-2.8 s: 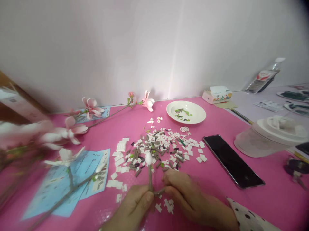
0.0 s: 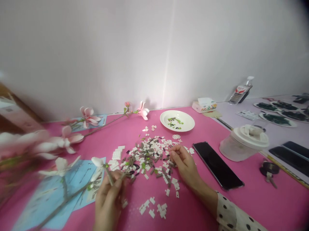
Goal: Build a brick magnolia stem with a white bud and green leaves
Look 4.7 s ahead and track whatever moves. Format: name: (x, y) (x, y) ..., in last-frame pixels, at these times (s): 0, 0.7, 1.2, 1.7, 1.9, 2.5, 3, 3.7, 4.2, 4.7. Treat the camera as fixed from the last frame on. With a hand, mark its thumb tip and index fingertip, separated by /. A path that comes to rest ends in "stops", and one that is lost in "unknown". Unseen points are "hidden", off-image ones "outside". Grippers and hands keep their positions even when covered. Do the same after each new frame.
brick magnolia stem with white bud: (110, 176) (111, 176) (113, 176) (128, 180) (132, 185) (131, 187) (132, 189) (130, 191) (129, 196) (128, 196)
small black connector pin: hidden hidden hidden (150, 175) (151, 174) (152, 184) (152, 186) (151, 189) (151, 193) (152, 192)
right hand: (172, 151)/(170, 153) (154, 171)/(151, 175) (138, 171)/(138, 176) (156, 176)/(154, 181) (157, 177)/(153, 179) (154, 181)/(155, 186) (155, 183)/(154, 188) (154, 185)/(153, 190) (153, 191)/(152, 195) (153, 192)/(155, 194)

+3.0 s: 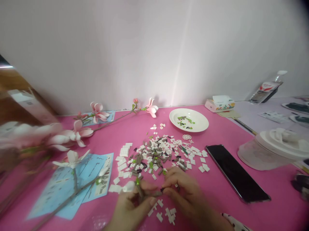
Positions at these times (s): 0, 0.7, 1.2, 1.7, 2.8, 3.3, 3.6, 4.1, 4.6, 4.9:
brick magnolia stem with white bud: (140, 191) (137, 192) (137, 197) (136, 197) (137, 198) (133, 205) (134, 206) (134, 203) (138, 190) (139, 191)
small black connector pin: (162, 190) (161, 194) (161, 197) (162, 197) (162, 197) (162, 206) (162, 208) (160, 204) (164, 193) (165, 195)
left hand: (156, 197)/(154, 192) (154, 196)/(154, 195) (156, 201)/(153, 196) (153, 199)/(152, 199) (152, 200)/(151, 197) (154, 211)/(155, 203) (154, 212)/(155, 206) (153, 208)/(151, 202) (151, 192)/(155, 195) (152, 190)/(158, 197)
right hand: (166, 187)/(165, 192) (165, 190)/(164, 195) (163, 196)/(162, 200) (163, 197)/(166, 200) (166, 195)/(166, 199) (164, 205)/(160, 205) (164, 208)/(161, 207) (163, 205)/(161, 206) (167, 190)/(165, 194) (161, 200)/(160, 195)

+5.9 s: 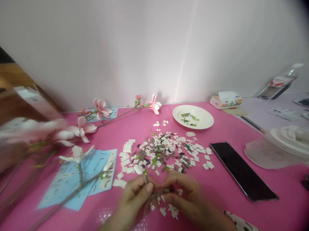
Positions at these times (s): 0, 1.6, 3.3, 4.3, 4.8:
brick magnolia stem with white bud: (146, 180) (146, 190) (147, 198) (150, 191) (149, 190)
small black connector pin: (171, 190) (172, 198) hidden hidden (177, 210)
left hand: (155, 181)/(159, 191) (161, 201)/(161, 197) (160, 207)/(156, 205) (150, 190)/(154, 200) (149, 194)/(153, 203)
right hand: (164, 194)/(162, 189) (163, 203)/(163, 197) (169, 217)/(172, 224) (164, 202)/(169, 211) (163, 211)/(170, 214)

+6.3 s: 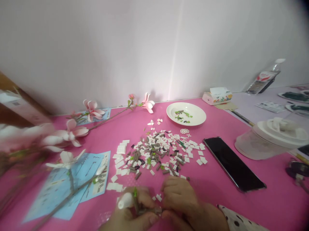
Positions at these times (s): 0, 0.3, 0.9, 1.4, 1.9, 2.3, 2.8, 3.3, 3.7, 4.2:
brick magnolia stem with white bud: (137, 203) (125, 185) (125, 179) (134, 196) (132, 189) (134, 190) (131, 189) stops
small black connector pin: hidden (149, 181) (147, 173) (157, 183) (156, 182) (158, 185) (154, 185) (154, 185) (154, 187) (154, 188)
brown tube connector brick: hidden hidden hidden (159, 171) (158, 169) (158, 174) (159, 183) (159, 185) (159, 185) (159, 188)
left hand: (155, 213)/(150, 214) (145, 185)/(143, 191) (142, 176)/(140, 185) (155, 189)/(151, 193) (150, 186)/(149, 192) (153, 190)/(152, 192) (150, 190)/(149, 189) (149, 189)/(149, 191) (149, 189)/(150, 192) (150, 192)/(150, 192)
right hand: (165, 215)/(168, 221) (164, 183)/(160, 184) (162, 169)/(155, 169) (163, 169)/(159, 172) (162, 168)/(161, 173) (160, 167)/(159, 172) (160, 183)/(158, 184) (161, 183)/(159, 184) (162, 183)/(159, 184) (163, 186)/(158, 188)

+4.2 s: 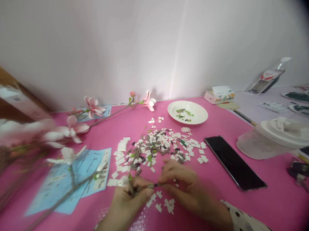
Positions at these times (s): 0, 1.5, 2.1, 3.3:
right hand: (164, 184)/(160, 185) (164, 182)/(166, 183) (160, 186)/(161, 185) (158, 191)/(160, 192)

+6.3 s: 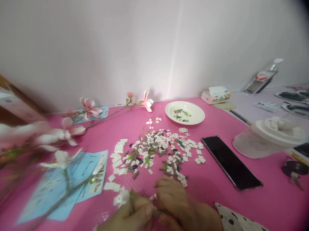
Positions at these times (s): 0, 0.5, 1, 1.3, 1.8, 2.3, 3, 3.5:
brick magnolia stem with white bud: (133, 205) (130, 208) (130, 206) (130, 205) (131, 197) (132, 198) (130, 197) (108, 182)
brown tube connector brick: (162, 212) (161, 211) (160, 209) (162, 207) (160, 202) (162, 204) (159, 192) (133, 156)
right hand: (164, 221)/(164, 223) (159, 217)/(164, 226) (160, 219)/(159, 216) (158, 210)/(159, 212) (164, 200)/(161, 203) (165, 202)/(161, 206) (159, 195)/(157, 194) (157, 180)/(145, 166)

